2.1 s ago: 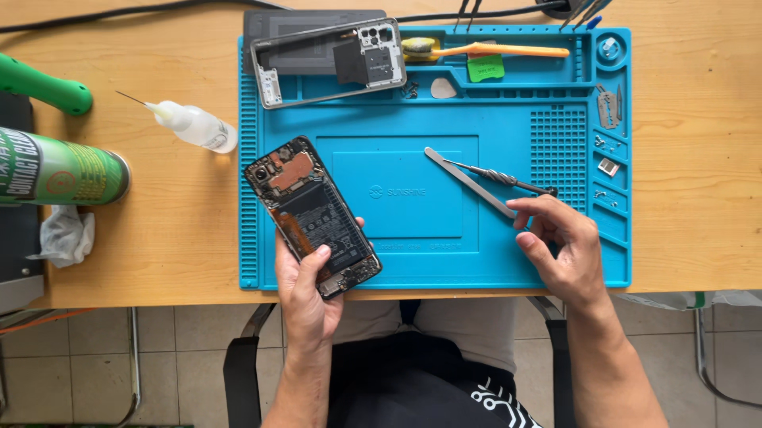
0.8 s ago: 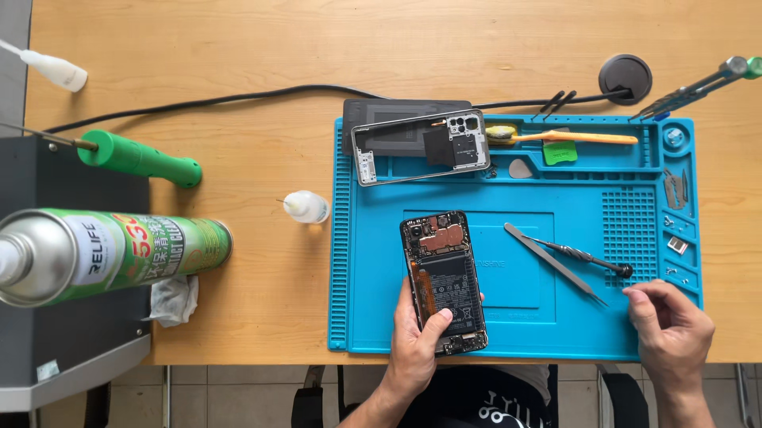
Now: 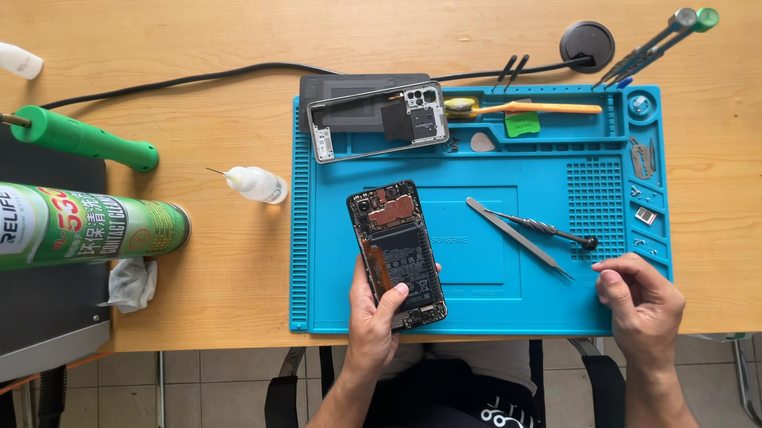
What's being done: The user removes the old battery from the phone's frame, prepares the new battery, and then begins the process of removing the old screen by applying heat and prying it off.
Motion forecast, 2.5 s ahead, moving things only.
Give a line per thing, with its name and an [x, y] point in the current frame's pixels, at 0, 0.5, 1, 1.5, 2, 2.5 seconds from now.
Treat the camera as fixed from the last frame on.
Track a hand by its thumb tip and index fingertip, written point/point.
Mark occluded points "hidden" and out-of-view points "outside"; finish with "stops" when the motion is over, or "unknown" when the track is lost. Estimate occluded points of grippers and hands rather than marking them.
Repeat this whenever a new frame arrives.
opened phone with battery exposed: [396, 254] [395, 257] [394, 261] [398, 257] [395, 253] [377, 230]
small black circuit board: [421, 314] [422, 317] [422, 320] [422, 317] [422, 312] [393, 287]
left hand: [406, 288]/[393, 246] [406, 290]/[392, 246] [406, 291]/[391, 249] [408, 288]/[395, 246] [406, 287]/[390, 244] [373, 248]/[340, 205]
right hand: [607, 277]/[595, 278] [599, 278]/[588, 277] [599, 278]/[587, 277] [599, 280]/[591, 274] [601, 278]/[590, 273] [651, 328]/[645, 327]

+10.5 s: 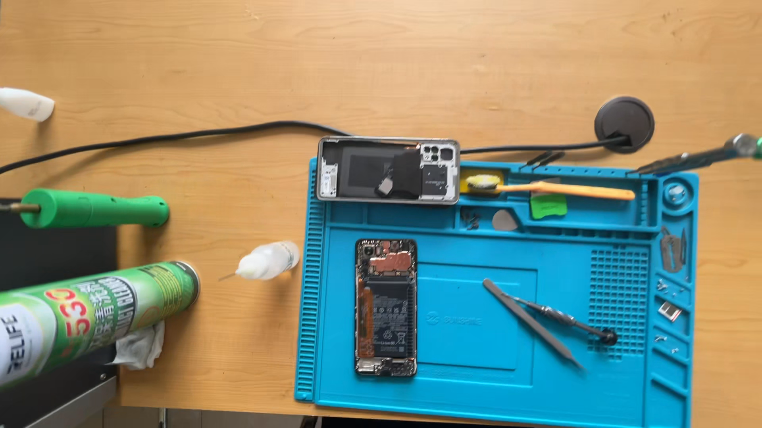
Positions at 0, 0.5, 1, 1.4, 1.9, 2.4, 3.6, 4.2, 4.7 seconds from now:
opened phone with battery exposed: [386, 308] [386, 308] [386, 308] [386, 308] [452, 286] [460, 277] [451, 273] [454, 274] [450, 269]
metal tweezers: [532, 323] [532, 323] [532, 323] [532, 323] [532, 323] [532, 323] [532, 323] [556, 304] [567, 349]

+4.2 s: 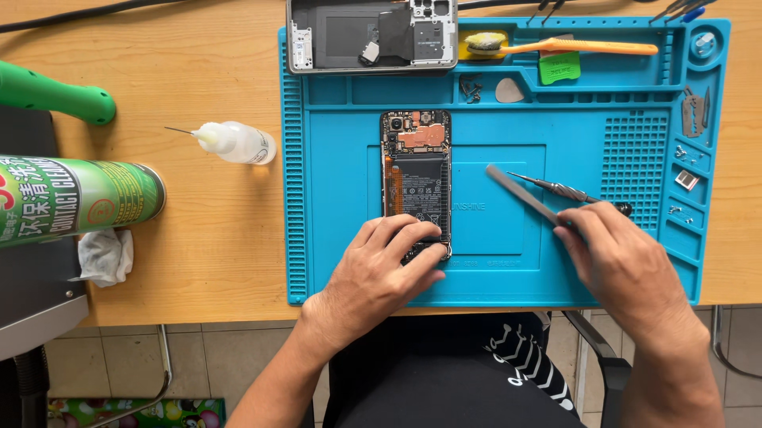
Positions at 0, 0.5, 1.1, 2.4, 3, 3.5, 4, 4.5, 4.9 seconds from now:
metal tweezers: [539, 208] [560, 250] [543, 228] [539, 223] [533, 220] [528, 221] [589, 204] [529, 220] [529, 219]
small black circuit board: [423, 254] [423, 254] [423, 254] [423, 254] [423, 254] [427, 251] [405, 248] [357, 23] [351, 21]
left hand: [448, 272]/[441, 255] [455, 239]/[447, 240] [455, 239]/[451, 239] [412, 265]/[403, 254] [417, 267]/[403, 254] [429, 265]/[417, 247] [401, 262]/[395, 261] [342, 48]/[346, 49] [366, 135]/[358, 107]
right hand: [562, 237]/[568, 227] [502, 263]/[518, 256] [491, 251]/[502, 241] [491, 247]/[503, 237] [487, 247]/[497, 237] [484, 252]/[495, 241] [544, 248]/[548, 219] [554, 260]/[544, 237] [547, 254]/[555, 227]

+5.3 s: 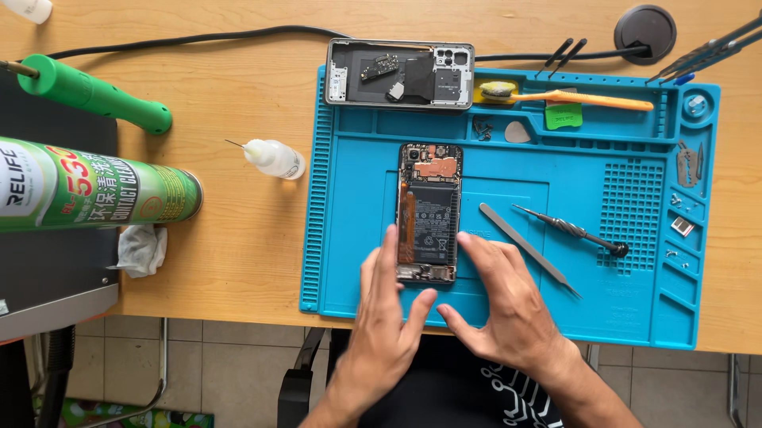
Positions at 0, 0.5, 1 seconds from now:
opened phone with battery exposed: [427, 214] [433, 234] [436, 248]
left hand: [433, 299]/[395, 235] [404, 299]/[394, 253] [426, 294]/[440, 207]
right hand: [441, 315]/[464, 240] [466, 296]/[480, 223] [553, 271]/[530, 254]

